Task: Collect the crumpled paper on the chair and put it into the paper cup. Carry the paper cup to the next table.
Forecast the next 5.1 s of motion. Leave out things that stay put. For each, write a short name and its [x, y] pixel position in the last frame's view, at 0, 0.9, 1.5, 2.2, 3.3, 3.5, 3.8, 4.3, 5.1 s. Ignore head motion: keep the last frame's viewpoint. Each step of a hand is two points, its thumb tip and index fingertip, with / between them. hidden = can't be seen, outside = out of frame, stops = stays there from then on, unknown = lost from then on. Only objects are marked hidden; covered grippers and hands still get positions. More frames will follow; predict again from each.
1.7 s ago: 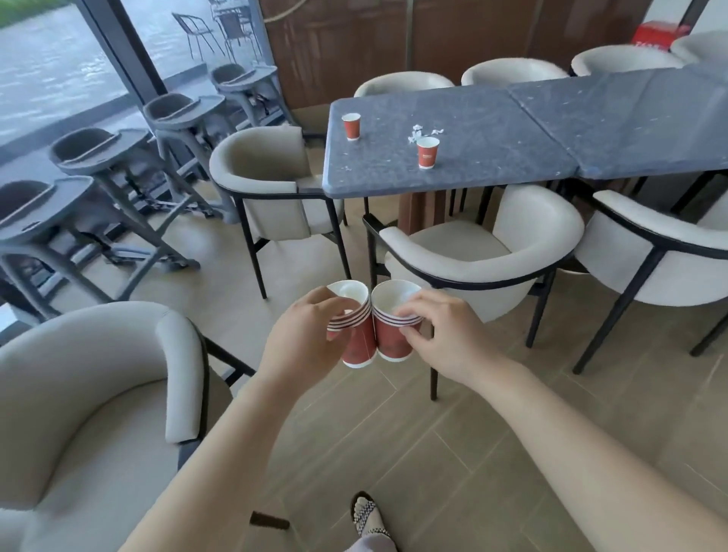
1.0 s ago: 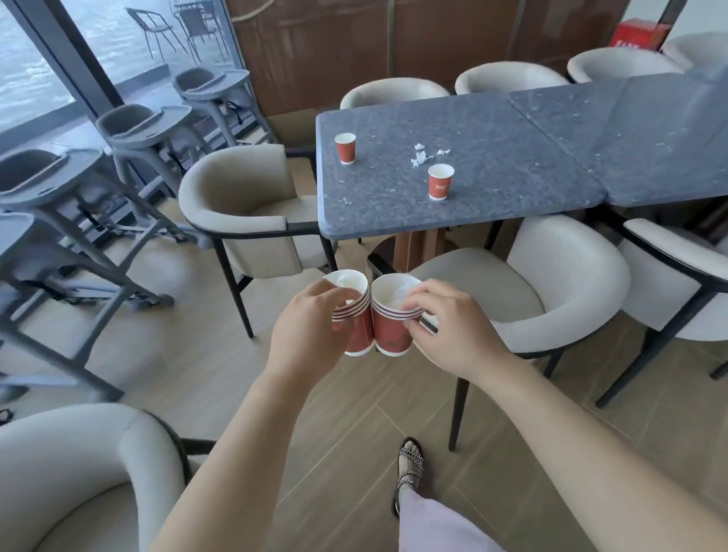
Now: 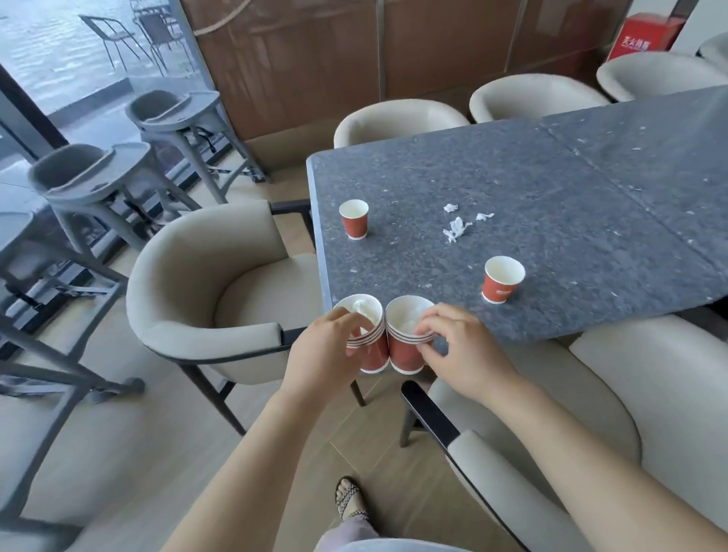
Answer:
stack of red paper cups: [364, 331] [367, 274] [379, 266] [376, 266] [376, 266] [376, 266] [376, 266] [377, 256] [374, 252]
stack of red paper cups: [408, 333] [408, 271] [411, 266] stops
red paper cup: [500, 279] [500, 279] [500, 279] [500, 279] [429, 220] [405, 212] [392, 212] [394, 196] [394, 196]
left hand: [356, 347]/[371, 328] [364, 285]/[368, 280] [383, 280]/[381, 273] [429, 274]/[435, 267] [378, 229]/[385, 223] [365, 227]/[371, 222] [376, 244]/[383, 241] [366, 245]/[380, 244] [372, 267]/[381, 262]
right hand: [424, 344]/[416, 338] [411, 287]/[413, 285] [417, 282]/[412, 276] [504, 289]/[503, 277] [435, 242]/[432, 241] [416, 236]/[412, 235] [409, 244]/[408, 239] [420, 263]/[414, 251] [408, 282]/[405, 274]

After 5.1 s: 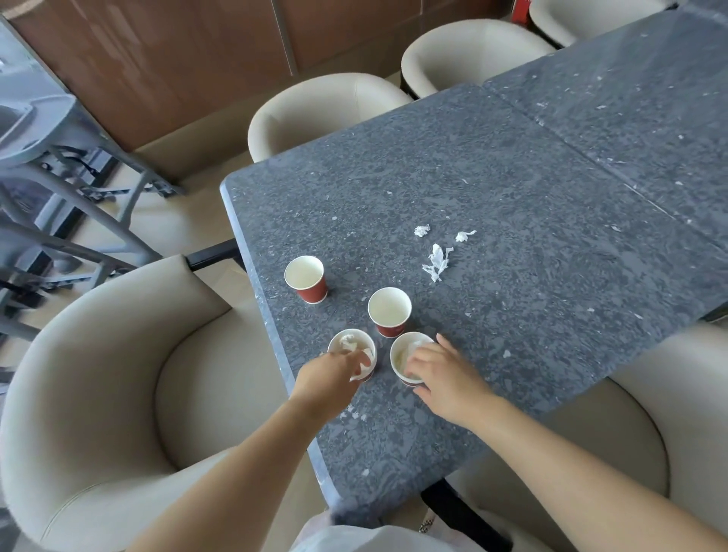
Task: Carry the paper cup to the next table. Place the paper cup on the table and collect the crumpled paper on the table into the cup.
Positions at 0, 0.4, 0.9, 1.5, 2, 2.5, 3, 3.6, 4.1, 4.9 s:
stack of red paper cups: [354, 352] [351, 334] [325, 289] [283, 241] [330, 271] [370, 280] [369, 265] [384, 245] stops
stack of red paper cups: [411, 356] [404, 331] [383, 297] [364, 283] [372, 275] [408, 292] [407, 275] [418, 252] stops
red paper cup: [389, 311] [389, 311] [389, 311] [348, 295] [354, 283] [395, 300] [396, 278] hidden hidden hidden
red paper cup: [306, 279] [306, 279] [306, 279] [306, 279] [336, 301] [374, 308] [376, 294] hidden hidden hidden
small twisted paper scrap: [464, 236] [464, 236] [464, 236] [464, 236] [464, 236] [464, 236] [464, 236] [464, 236] [464, 236] [457, 251]
left hand: [358, 375]/[366, 359] [340, 344]/[352, 328] [318, 301]/[326, 283] [281, 262]/[289, 249] [323, 286]/[338, 279] [363, 302]/[375, 292] [368, 282]/[376, 272] [374, 236]/[373, 228] [385, 235]/[388, 242] [390, 229]/[392, 238]
right hand: [412, 385]/[403, 369] [416, 344]/[406, 339] [395, 308]/[383, 303] [373, 299]/[369, 300] [383, 294]/[374, 291] [410, 311]/[403, 307] [405, 293]/[401, 287] [425, 241]/[426, 238] [420, 228]/[415, 219] [458, 248]/[454, 248]

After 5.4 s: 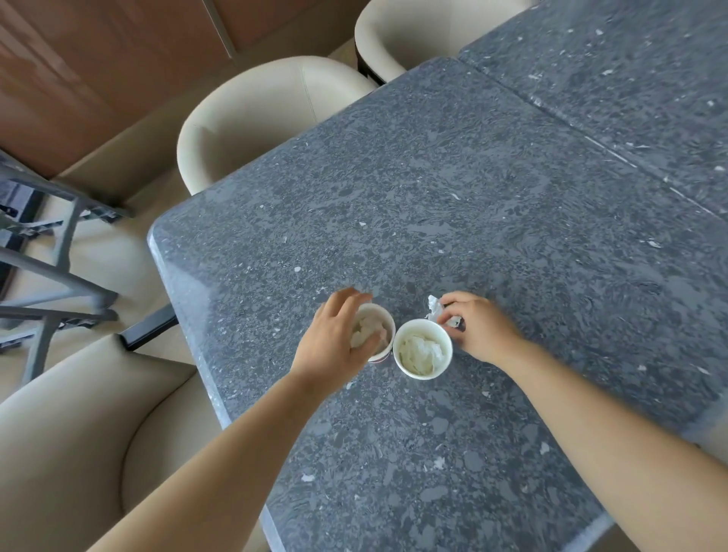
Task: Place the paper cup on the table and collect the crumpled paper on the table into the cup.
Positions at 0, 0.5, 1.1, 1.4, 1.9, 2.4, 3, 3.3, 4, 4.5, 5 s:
stack of red paper cups: [374, 331] [374, 331] [374, 331] [374, 331] [374, 331] [374, 331] [348, 348] [348, 354] [356, 408] [404, 501] outside
stack of red paper cups: [422, 348] [422, 348] [422, 348] [422, 348] [422, 348] [422, 348] [398, 347] [400, 345] [413, 403] [464, 484] outside
red paper cup: hidden hidden hidden hidden hidden hidden hidden hidden [411, 430] [458, 508] outside
red paper cup: hidden hidden hidden hidden hidden hidden hidden hidden [368, 433] [412, 522] outside
large crumpled paper scrap: [444, 312] [455, 314] [435, 354] [420, 353] [420, 353] [420, 353] hidden hidden hidden hidden hidden
small twisted paper scrap: hidden hidden hidden hidden [434, 339] [426, 309] hidden hidden hidden hidden hidden
left hand: [379, 331]/[370, 296] [375, 362]/[366, 310] [375, 389]/[368, 331] [409, 378]/[410, 344] [388, 363]/[388, 353] [381, 363]/[382, 336] [359, 372]/[363, 346] [347, 378]/[357, 356] [340, 411]/[352, 380] [391, 501]/[401, 457] outside
right hand: [443, 329]/[438, 325] [448, 326]/[446, 323] [417, 357]/[414, 344] [462, 344]/[455, 335] [440, 344]/[434, 330] [436, 318]/[437, 318] [399, 365]/[397, 346] [408, 373]/[395, 358] [418, 400]/[406, 376] [468, 481]/[455, 456] outside

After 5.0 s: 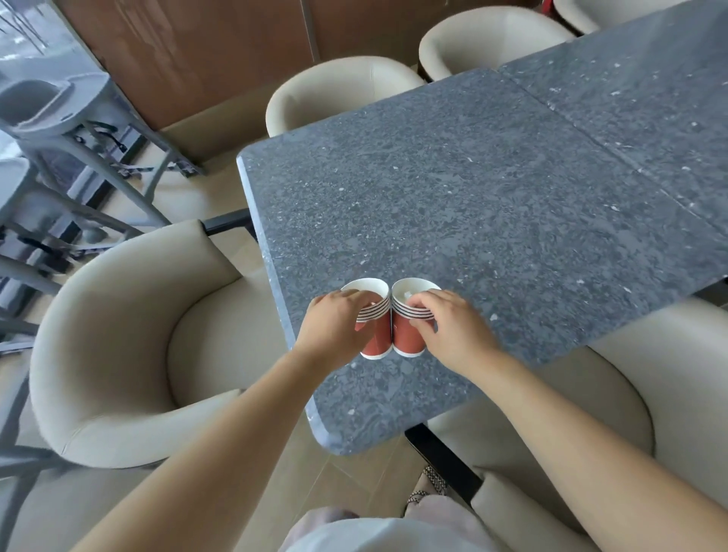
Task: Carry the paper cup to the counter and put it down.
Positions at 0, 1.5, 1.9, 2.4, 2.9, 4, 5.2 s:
stack of red paper cups: [372, 313] outside hidden outside outside outside outside
stack of red paper cups: [412, 313] outside hidden outside outside outside outside
red paper cup: [408, 339] outside outside outside outside outside outside
red paper cup: [377, 340] outside outside outside outside outside outside
left hand: [367, 319]/[379, 298] outside outside outside outside outside outside
right hand: [417, 318]/[409, 303] outside outside outside outside outside outside

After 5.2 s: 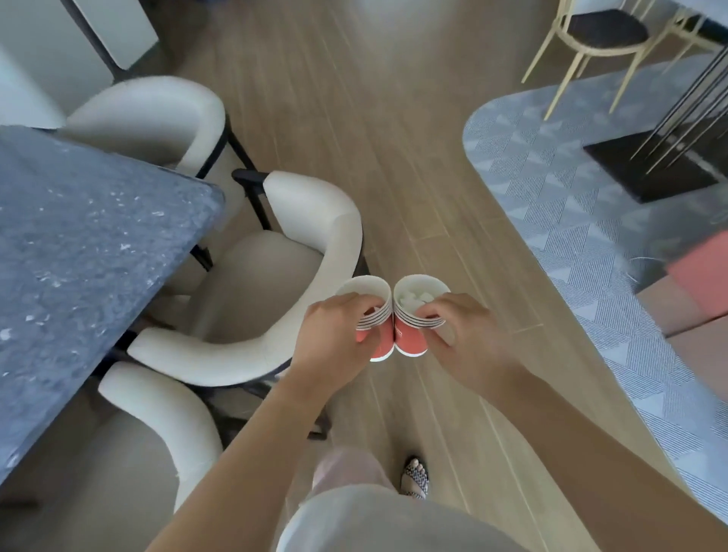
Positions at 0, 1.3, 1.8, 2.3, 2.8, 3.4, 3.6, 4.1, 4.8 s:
stack of red paper cups: [372, 313] [358, 23] outside outside outside outside outside outside outside
stack of red paper cups: [417, 312] [379, 18] outside outside outside outside outside outside outside
red paper cup: [411, 340] [379, 30] [341, 0] outside outside outside outside outside outside
red paper cup: [380, 343] [366, 33] [330, 5] outside outside outside outside outside outside
left hand: [379, 322]/[385, 310] [361, 30]/[361, 21] [324, 1]/outside outside outside outside outside outside outside
right hand: [420, 330]/[418, 318] [387, 26]/[381, 21] outside outside outside outside outside outside outside

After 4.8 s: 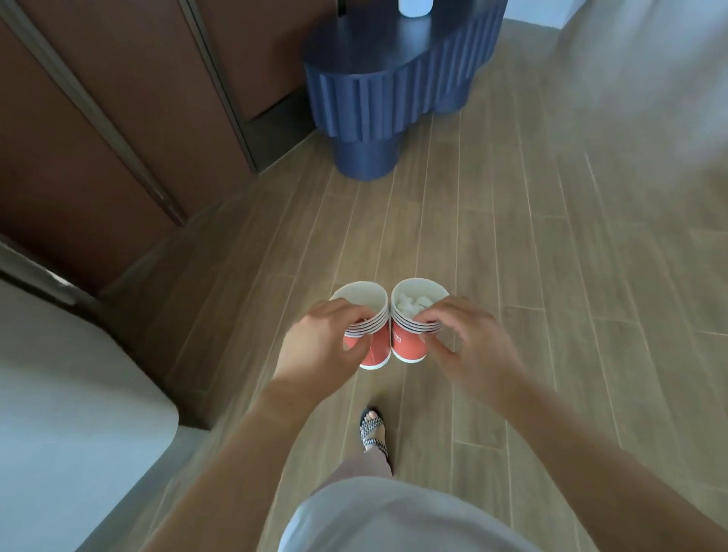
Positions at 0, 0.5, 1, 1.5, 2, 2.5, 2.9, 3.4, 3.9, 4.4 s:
stack of red paper cups: [366, 320] [394, 141] [453, 48] outside outside outside outside outside outside outside
stack of red paper cups: [416, 315] [433, 140] [480, 47] outside outside outside outside outside outside outside
red paper cup: [408, 346] [424, 158] [473, 61] [468, 10] outside outside outside outside outside hidden
red paper cup: [374, 349] [396, 161] [455, 62] [454, 4] outside outside outside outside outside hidden
left hand: [361, 340]/[371, 320] [390, 149]/[398, 138] [452, 53]/[456, 46] outside outside outside outside outside outside outside
right hand: [426, 334]/[417, 322] [442, 153]/[435, 139] [486, 59]/[482, 45] [477, 7]/outside outside outside outside outside outside outside

